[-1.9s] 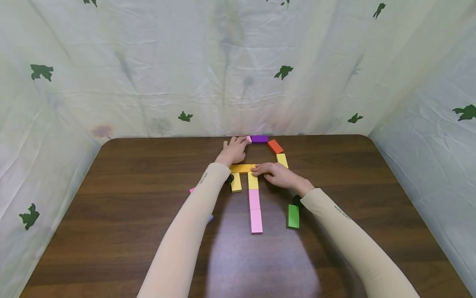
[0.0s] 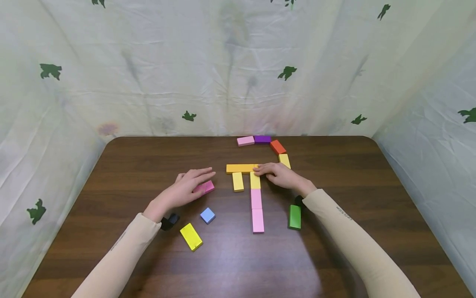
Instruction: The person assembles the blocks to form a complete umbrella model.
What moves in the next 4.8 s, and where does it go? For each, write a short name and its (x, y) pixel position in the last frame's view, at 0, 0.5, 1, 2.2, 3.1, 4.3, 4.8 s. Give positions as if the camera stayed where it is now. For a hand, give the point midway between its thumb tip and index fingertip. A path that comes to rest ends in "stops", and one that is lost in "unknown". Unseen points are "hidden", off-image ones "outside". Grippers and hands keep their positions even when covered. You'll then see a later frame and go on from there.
dark pink block: (206, 188) (204, 191) (205, 191) (216, 163) (229, 150) (233, 147) (234, 148)
left hand: (204, 183) (202, 192) (201, 190) (213, 161) (224, 149) (232, 146) (233, 147)

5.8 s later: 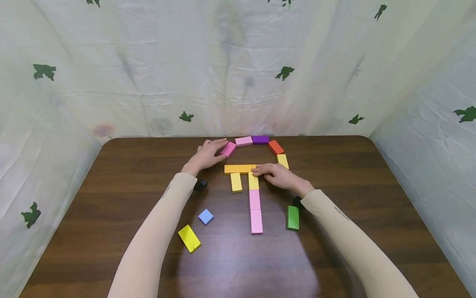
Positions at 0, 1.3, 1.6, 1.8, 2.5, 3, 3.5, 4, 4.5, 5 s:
bright yellow block: (189, 238) (189, 238) (189, 238) (189, 238) (189, 230) (192, 208) (195, 198) (202, 188) (208, 177) (214, 169)
left hand: (220, 149) (193, 223) (192, 234) (191, 236) (187, 228) (190, 207) (193, 199) (199, 192) (204, 179) (210, 169)

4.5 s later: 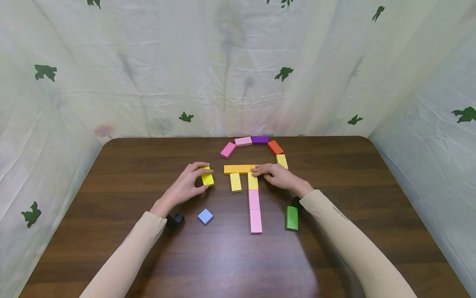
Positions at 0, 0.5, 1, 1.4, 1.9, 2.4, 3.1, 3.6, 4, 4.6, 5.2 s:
bright yellow block: (207, 177) (214, 169) (219, 166) stops
left hand: (204, 179) (210, 169) (214, 164) (216, 163) (216, 163) (217, 162) (212, 169) (212, 168) (212, 169) (213, 170) (224, 189)

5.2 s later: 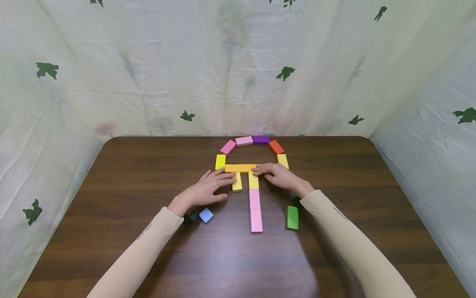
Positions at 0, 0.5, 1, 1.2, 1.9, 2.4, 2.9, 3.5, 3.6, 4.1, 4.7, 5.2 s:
pale yellow block: (237, 182) (236, 184) (233, 189) (231, 192) (230, 195) (231, 203) (236, 218) (241, 233) (241, 234) (242, 241) (243, 247) (246, 244)
left hand: (225, 188) (227, 190) (227, 189) (225, 191) (223, 195) (224, 203) (229, 219) (234, 233) (235, 235) (237, 242) (237, 250) (240, 248)

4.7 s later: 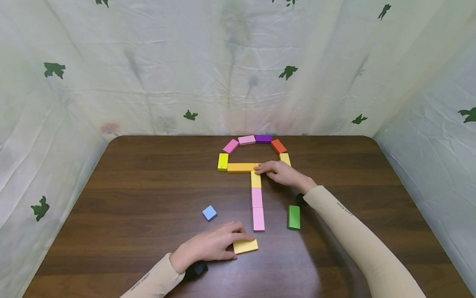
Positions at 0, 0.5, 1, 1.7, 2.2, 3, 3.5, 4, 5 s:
green block: (294, 217) (294, 217) (294, 217) (294, 217) (294, 217) (294, 217) (294, 217) (285, 223) (283, 230)
left hand: (239, 248) (242, 246) (243, 247) (244, 248) (249, 236) (277, 238) (277, 238) (274, 232) (276, 231)

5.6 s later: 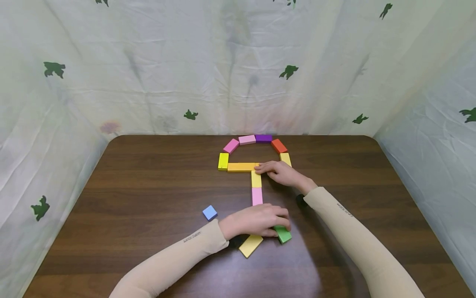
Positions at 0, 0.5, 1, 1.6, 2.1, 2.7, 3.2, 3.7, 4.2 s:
green block: (282, 233) (266, 223) (244, 223) (230, 237) (227, 246) stops
left hand: (276, 233) (261, 225) (240, 224) (226, 238) (223, 247) (223, 247) (220, 244) (219, 245) (217, 241)

